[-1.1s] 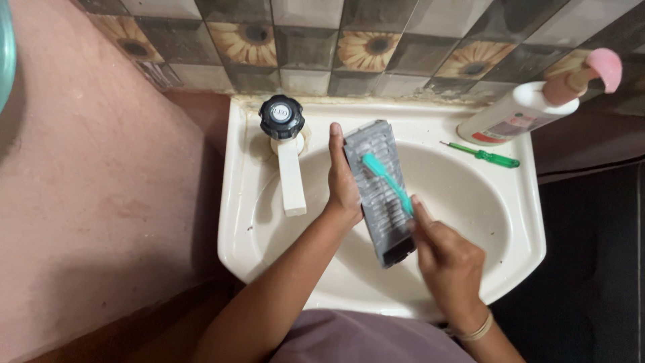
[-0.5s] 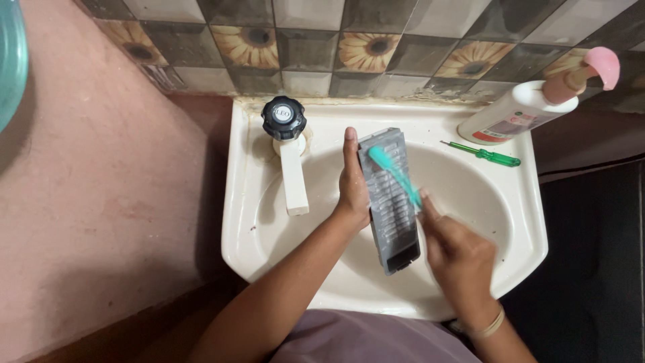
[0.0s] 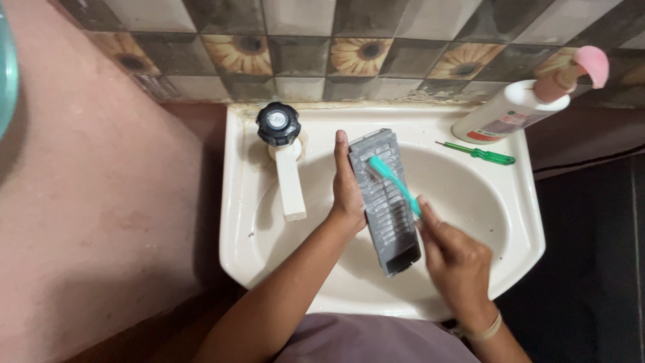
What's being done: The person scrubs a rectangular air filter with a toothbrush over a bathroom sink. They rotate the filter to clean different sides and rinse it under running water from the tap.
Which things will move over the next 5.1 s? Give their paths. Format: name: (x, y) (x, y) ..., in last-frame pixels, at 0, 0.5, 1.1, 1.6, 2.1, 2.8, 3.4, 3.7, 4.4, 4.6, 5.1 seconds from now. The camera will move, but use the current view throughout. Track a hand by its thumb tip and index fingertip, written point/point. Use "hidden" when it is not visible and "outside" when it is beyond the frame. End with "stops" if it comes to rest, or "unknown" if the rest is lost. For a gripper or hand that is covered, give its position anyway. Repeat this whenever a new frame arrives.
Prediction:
gray rectangular filter: (386, 203) (382, 198) (375, 191) (370, 188) (374, 188) (382, 206) (444, 194) (450, 197) (465, 205) (469, 209) (444, 225)
teal toothbrush: (403, 191) (419, 192) (392, 218) (422, 230) (412, 235) (429, 269) (539, 203) (546, 201) (585, 207) (595, 215) (519, 207)
left hand: (337, 137)/(388, 143) (323, 133)/(376, 136) (313, 132)/(365, 132) (304, 132)/(354, 131) (307, 130)/(358, 132) (320, 145)/(375, 152) (427, 178)/(384, 156) (437, 197)/(386, 157) (409, 183)/(386, 171) (412, 181)/(385, 163) (462, 258)/(468, 203)
right hand: (424, 223)/(425, 199) (426, 233)/(427, 203) (420, 248)/(421, 220) (431, 256)/(428, 261) (421, 256)/(429, 264) (427, 288)/(426, 269) (500, 219)/(489, 239) (518, 212)/(502, 227) (534, 213)/(525, 229) (536, 219)/(522, 231) (493, 210)/(473, 223)

